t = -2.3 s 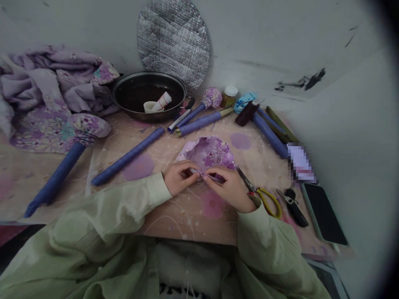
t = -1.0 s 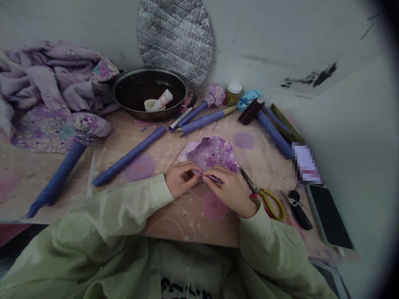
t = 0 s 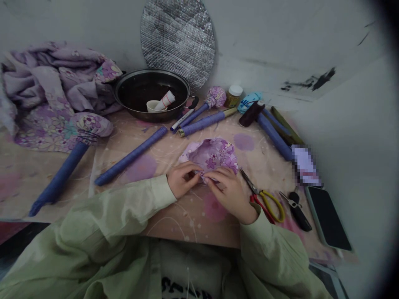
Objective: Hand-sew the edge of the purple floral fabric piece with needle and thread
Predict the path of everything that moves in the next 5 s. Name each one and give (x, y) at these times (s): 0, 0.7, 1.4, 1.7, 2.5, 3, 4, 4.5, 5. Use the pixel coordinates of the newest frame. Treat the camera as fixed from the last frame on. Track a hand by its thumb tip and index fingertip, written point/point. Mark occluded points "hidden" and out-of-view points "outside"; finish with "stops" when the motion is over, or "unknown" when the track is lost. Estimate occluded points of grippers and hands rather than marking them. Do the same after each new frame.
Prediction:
small purple floral fabric piece: (209, 158) (209, 157) (211, 157) (211, 158) (225, 161) (243, 162) (226, 145) stops
left hand: (201, 174)/(204, 173) (202, 177)/(207, 174) (205, 180)/(206, 168) (207, 180)/(206, 170) (227, 173)/(225, 169) (248, 167)/(247, 165) (222, 141)/(224, 141) (222, 142)/(224, 143) (220, 140)/(222, 140)
right hand: (206, 178)/(200, 180) (205, 177)/(203, 178) (207, 176)/(205, 175) (208, 175)/(208, 176) (232, 172)/(229, 170) (254, 169)/(251, 166) (264, 100)/(264, 99) (261, 100)/(264, 96) outside

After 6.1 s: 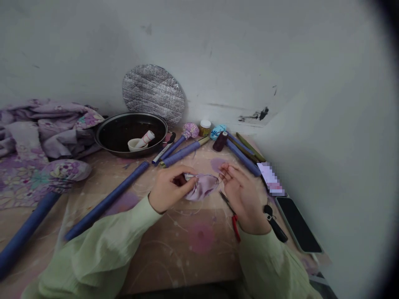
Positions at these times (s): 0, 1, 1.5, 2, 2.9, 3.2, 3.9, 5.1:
sewing needle with thread: (220, 170) (209, 190) (207, 189) (206, 188) (207, 189) (209, 189) (210, 189) (209, 192)
left hand: (196, 178)/(196, 177) (201, 183)/(199, 179) (202, 185)/(199, 181) (202, 185)/(199, 181) (202, 184)/(202, 183) (204, 185)/(203, 184) (204, 186)/(205, 188) (205, 189)/(206, 189)
right hand: (228, 167)/(229, 167) (210, 192)/(211, 199) (210, 192)/(210, 199) (209, 192)/(209, 200) (210, 189)/(209, 196) (212, 189)/(211, 195) (212, 190)/(213, 197) (210, 193)/(210, 196)

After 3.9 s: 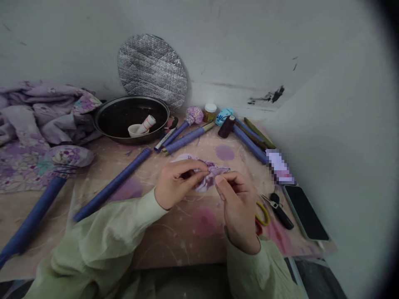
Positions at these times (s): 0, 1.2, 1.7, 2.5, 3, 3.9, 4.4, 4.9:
small purple floral fabric piece: (208, 174) (205, 171) (209, 175) (213, 186) (209, 188) (209, 193) (214, 210) (213, 206)
sewing needle with thread: (214, 176) (213, 179) (213, 181) (217, 174) (213, 174) (210, 162) (234, 144) (228, 158)
left hand: (208, 173)/(208, 175) (209, 176)/(210, 176) (209, 175)/(209, 176) (212, 181)/(213, 181) (212, 182)/(212, 182) (211, 185)/(210, 185) (214, 195)/(211, 194) (211, 188)/(208, 187)
right hand: (217, 177)/(217, 184) (214, 181)/(214, 184) (216, 185)/(213, 189) (221, 172)/(216, 173) (212, 174)/(210, 176) (210, 154)/(216, 167) (235, 134)/(238, 137) (230, 154)/(228, 165)

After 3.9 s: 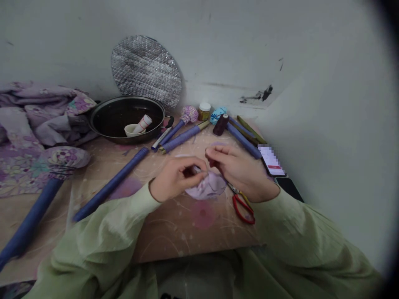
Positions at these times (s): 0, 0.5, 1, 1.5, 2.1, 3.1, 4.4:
small purple floral fabric piece: (206, 184) (212, 198) (211, 194) (207, 190) (196, 181) (189, 194) (206, 201)
sewing needle with thread: (206, 155) (228, 139) (223, 150) (235, 166) (245, 171) (202, 190) (232, 152)
left hand: (208, 176)/(207, 177) (211, 184)/(209, 184) (209, 178)/(205, 177) (207, 169)/(197, 166) (204, 168)/(206, 167) (196, 165)/(197, 165) (203, 176)/(210, 174)
right hand: (206, 148)/(212, 159) (229, 130)/(232, 132) (224, 146)/(223, 157) (234, 160)/(231, 170) (239, 174)/(235, 180) (205, 200)/(202, 199) (231, 154)/(227, 157)

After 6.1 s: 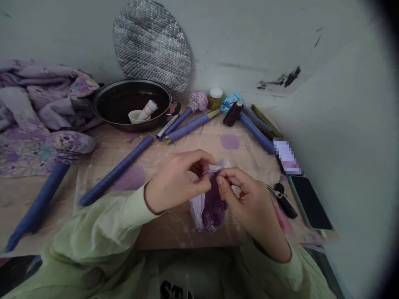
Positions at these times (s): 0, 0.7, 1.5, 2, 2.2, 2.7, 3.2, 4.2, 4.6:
small purple floral fabric piece: (209, 200) (209, 198) (209, 198) (211, 190) (213, 182) (213, 169) (212, 163) (208, 161) (209, 169)
left hand: (207, 175)/(216, 169) (209, 174)/(212, 171) (210, 173)/(210, 177) (211, 176)/(211, 189) (210, 179)/(211, 188) (207, 178)/(212, 190) (205, 182)/(209, 192) (203, 182)/(210, 192) (213, 168)/(218, 168)
right hand: (219, 179)/(216, 181) (220, 178)/(218, 181) (221, 176)/(219, 182) (223, 174)/(220, 182) (223, 173)/(220, 182) (225, 170)/(221, 180) (222, 170)/(217, 180) (221, 172)/(217, 177) (222, 174)/(218, 179)

